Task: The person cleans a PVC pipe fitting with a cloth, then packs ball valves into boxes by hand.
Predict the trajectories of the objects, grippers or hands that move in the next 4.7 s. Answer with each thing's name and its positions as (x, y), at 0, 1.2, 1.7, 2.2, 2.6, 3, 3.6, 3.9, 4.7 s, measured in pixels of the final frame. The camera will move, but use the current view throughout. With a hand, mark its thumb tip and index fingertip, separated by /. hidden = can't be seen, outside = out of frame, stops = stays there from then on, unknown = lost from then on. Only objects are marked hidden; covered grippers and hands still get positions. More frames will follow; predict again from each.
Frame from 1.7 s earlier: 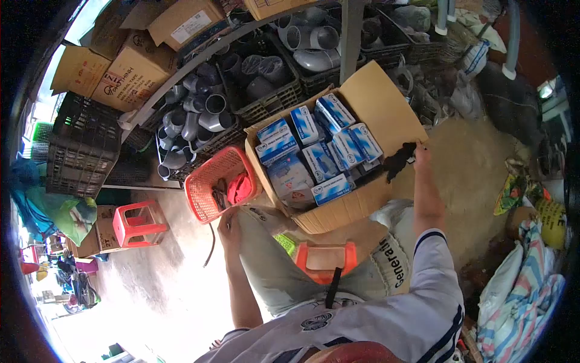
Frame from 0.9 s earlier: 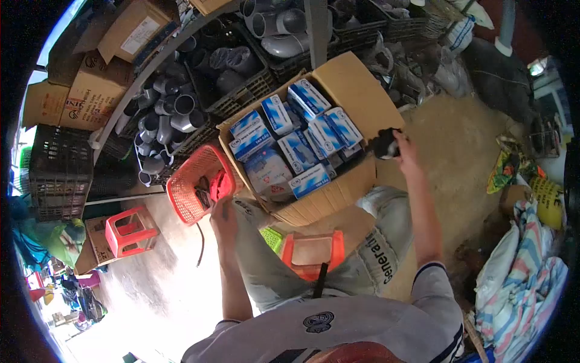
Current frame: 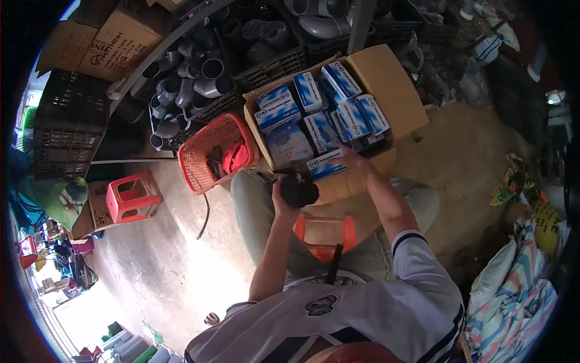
black cloth with a pale stripe: (298, 190) (296, 192) (294, 187) (300, 210) (359, 221) (369, 261) (346, 239) (334, 229) (378, 271)
blue and white ball valve box: (327, 163) (316, 170) (317, 166) (344, 181) (370, 216) (356, 240) (357, 232) (367, 232) (361, 207)
left hand: (278, 179)/(292, 172) (278, 180)/(289, 175) (279, 178)/(286, 173) (286, 214)/(296, 189) (364, 235)/(381, 203) (369, 272)/(394, 248) (354, 243)/(362, 210) (348, 232)/(349, 208) (359, 287)/(389, 274)
right hand: (329, 162)/(334, 145) (317, 160)/(320, 160) (304, 155)/(299, 157) (364, 191)/(352, 181) (389, 234)/(380, 212) (390, 246)/(370, 232) (387, 249)/(376, 226) (412, 242)/(383, 223) (400, 227)/(374, 216)

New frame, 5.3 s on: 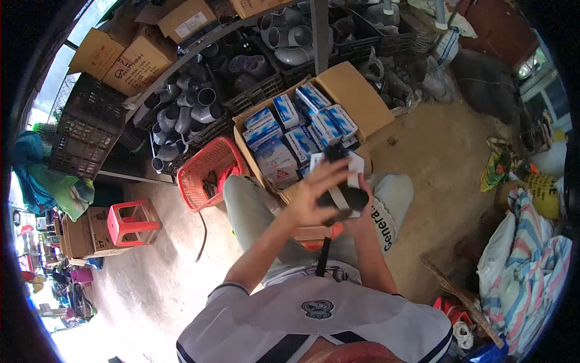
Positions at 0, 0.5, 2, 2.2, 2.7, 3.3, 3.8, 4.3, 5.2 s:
black cloth with a pale stripe: (343, 192) (332, 192) (310, 192) (290, 175) (287, 161) (297, 182) (331, 187) (329, 192) (336, 184)
blue and white ball valve box: (339, 177) (353, 180) (343, 180) (333, 179) (320, 190) (342, 173) (332, 208) (346, 189) (337, 204)
left hand: (342, 196)/(347, 167) (338, 202)/(332, 168) (329, 203)/(318, 182) (305, 176)/(309, 167) (304, 175)/(300, 164) (313, 192)/(306, 176) (336, 212)/(343, 172) (330, 215)/(342, 184) (335, 170)/(338, 145)
right hand: (362, 176)/(344, 169) (367, 171)/(359, 155) (351, 170)/(381, 145) (355, 172)/(370, 142) (328, 179)/(339, 155) (366, 174)/(350, 157) (358, 190)/(336, 182) (366, 187)/(345, 176) (370, 186)/(344, 168)

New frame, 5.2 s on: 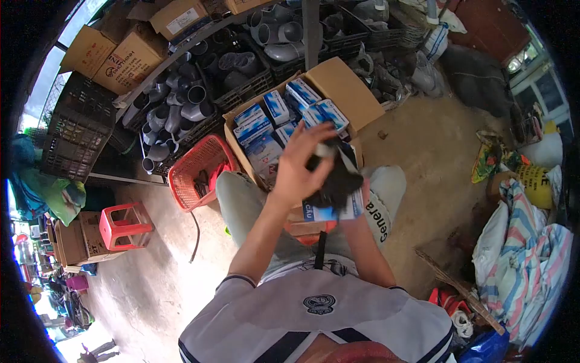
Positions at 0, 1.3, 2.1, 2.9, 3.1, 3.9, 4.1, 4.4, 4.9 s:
black cloth with a pale stripe: (333, 174) (310, 163) (327, 179) (392, 155) (333, 170) (336, 156) (322, 178) (347, 161) (399, 155)
blue and white ball valve box: (333, 195) (340, 184) (374, 184) (323, 175) (316, 170) (303, 178) (289, 158) (321, 182) (360, 154)
left hand: (331, 160)/(335, 135) (308, 157)/(311, 143) (321, 158)/(329, 135) (303, 168)/(319, 162) (304, 173)/(321, 168) (291, 170)/(305, 160) (276, 160)/(289, 148) (317, 178)/(305, 143) (340, 139)/(338, 124)
right hand: (365, 176)/(339, 159) (364, 167)/(332, 161) (378, 174)/(362, 162) (381, 158)/(390, 148) (334, 191)/(340, 164) (337, 176)/(332, 152) (327, 199)/(316, 170) (348, 173)/(350, 148) (398, 164)/(407, 140)

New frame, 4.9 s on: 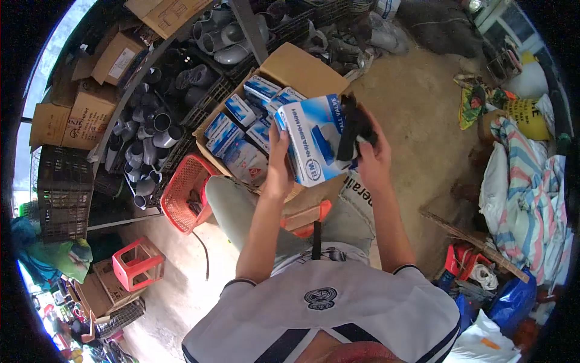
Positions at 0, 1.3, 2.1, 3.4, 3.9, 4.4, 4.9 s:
black cloth with a pale stripe: (355, 129) (352, 171) (410, 156) (374, 147) (351, 177) (355, 165) (334, 188)
blue and white ball valve box: (314, 140) (313, 131) (375, 179) (361, 209) (323, 165) (317, 172) (300, 152)
left hand: (286, 132)/(285, 116) (287, 128)/(303, 120) (353, 191)/(360, 155) (343, 178)/(350, 166) (309, 151)/(314, 141) (303, 153)/(296, 137) (270, 147)/(273, 137)
right hand: (356, 139)/(362, 109) (364, 180)/(368, 157) (397, 170)/(384, 160) (399, 148)/(379, 139) (355, 195)/(356, 164) (352, 190)/(356, 169) (336, 187)/(343, 160)

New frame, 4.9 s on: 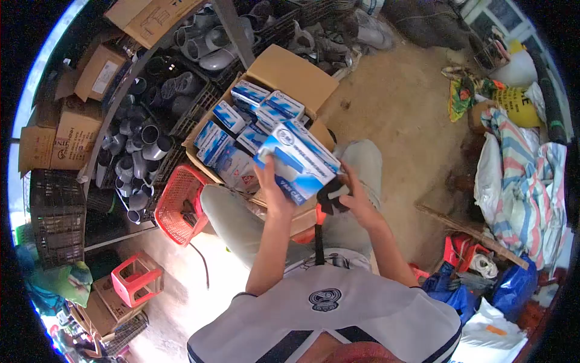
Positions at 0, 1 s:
black cloth with a pale stripe: (333, 196) (300, 94)
blue and white ball valve box: (297, 162) (278, 69)
left hand: (266, 159)/(267, 147) (279, 179)/(278, 172)
right hand: (336, 196)/(341, 167) (285, 67)/(295, 73)

